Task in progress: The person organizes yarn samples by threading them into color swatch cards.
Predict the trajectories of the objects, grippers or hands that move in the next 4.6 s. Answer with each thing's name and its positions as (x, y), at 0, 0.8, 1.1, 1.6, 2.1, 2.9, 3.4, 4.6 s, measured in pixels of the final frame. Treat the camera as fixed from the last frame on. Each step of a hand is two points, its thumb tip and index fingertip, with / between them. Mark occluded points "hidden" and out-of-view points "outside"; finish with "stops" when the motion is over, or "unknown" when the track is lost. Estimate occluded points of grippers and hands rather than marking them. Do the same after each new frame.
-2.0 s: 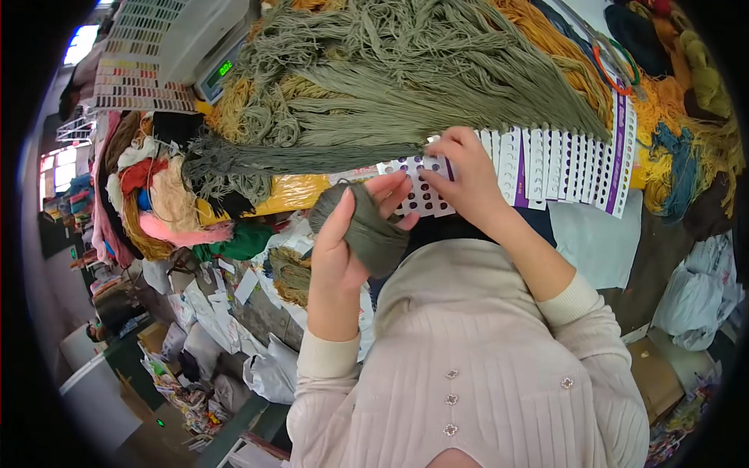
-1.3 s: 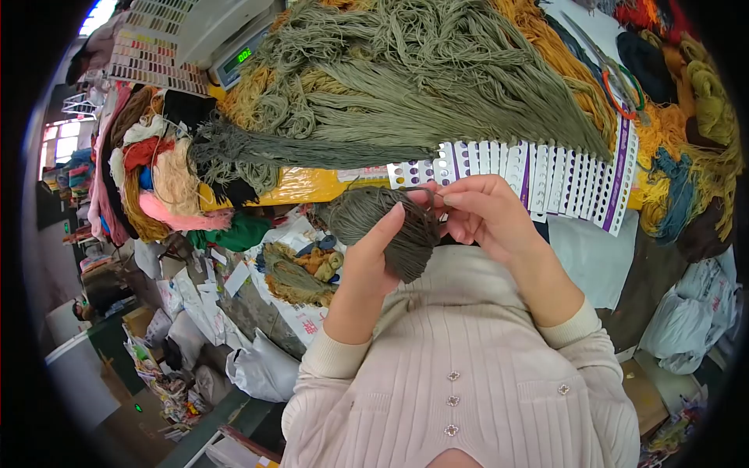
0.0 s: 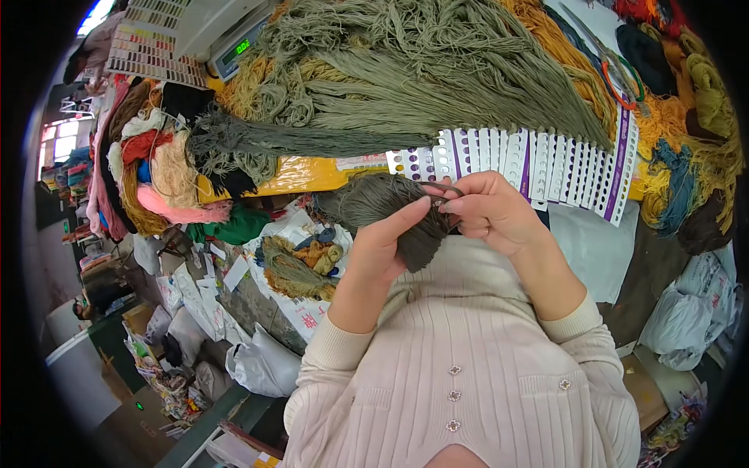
large dark olive yarn bundle: (390, 213) (391, 215) (391, 215) (390, 215) (390, 219) (392, 218) (395, 217) (344, 200)
thin bunch of dark olive yarn strands: (442, 187) (450, 187) (445, 183) (451, 187) (449, 185) (448, 184) (449, 180) (602, 92)
left hand: (415, 195)/(439, 190) (407, 193)/(435, 194) (402, 189)/(438, 187) (399, 190)/(438, 185) (399, 199)/(434, 181) (412, 200)/(431, 184) (413, 197)/(427, 186) (321, 149)/(327, 153)
right hand: (457, 205)/(445, 203) (464, 204)/(449, 196) (455, 198)/(439, 192) (456, 204)/(441, 198) (443, 202)/(433, 201) (443, 202)/(428, 194) (442, 195)/(429, 192) (575, 103)/(565, 100)

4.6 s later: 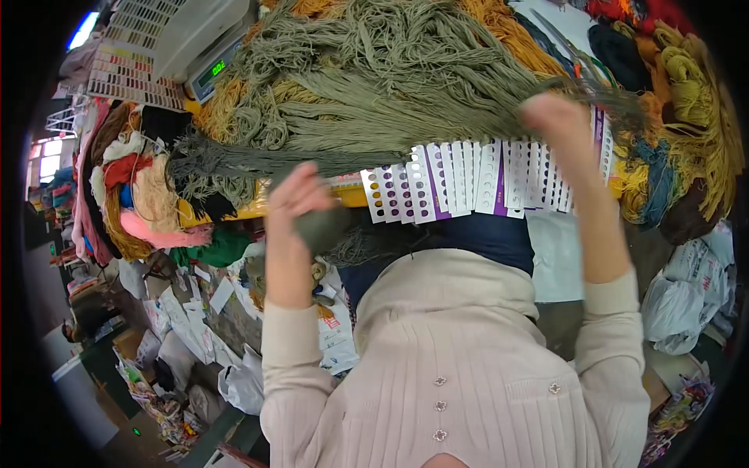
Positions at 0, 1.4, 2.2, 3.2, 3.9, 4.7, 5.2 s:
large dark olive yarn bundle: (321, 222) (367, 171) (232, 212) (372, 229) (355, 229) (339, 236) (345, 237)
thin bunch of dark olive yarn strands: (573, 96) (506, 137) (296, 169) (293, 154) stops
white and purple perforated swatch card: (404, 192) (448, 176) (436, 186) (410, 179) stops
left hand: (295, 173)/(302, 177) (391, 150)/(399, 152) (193, 155)/(192, 176) (361, 199)/(409, 188) (384, 210)/(406, 194) (367, 212)/(401, 197) (364, 214)/(401, 197)
right hand: (545, 110)/(536, 108) (446, 172)/(446, 151) (428, 173)/(436, 147) (423, 204)/(410, 203) (419, 210)/(411, 214) (413, 205)/(397, 207) (431, 197)/(422, 200)

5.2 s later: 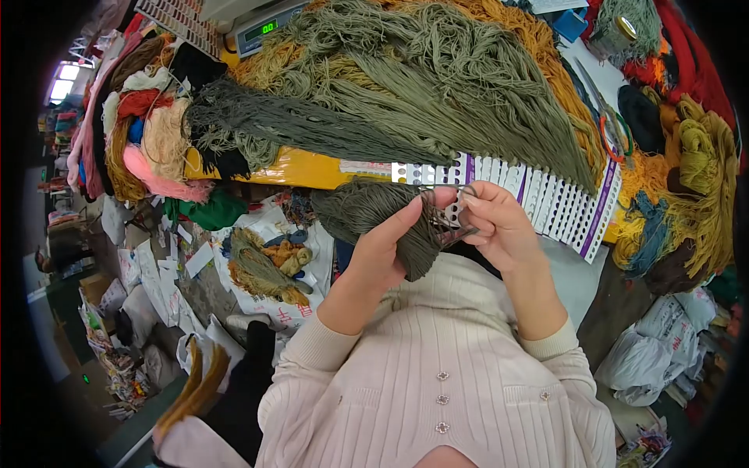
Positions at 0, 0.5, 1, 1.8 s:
right hand: (473, 199)/(465, 200) (445, 211)/(432, 204) (476, 206)/(466, 200) (464, 216)/(454, 209)

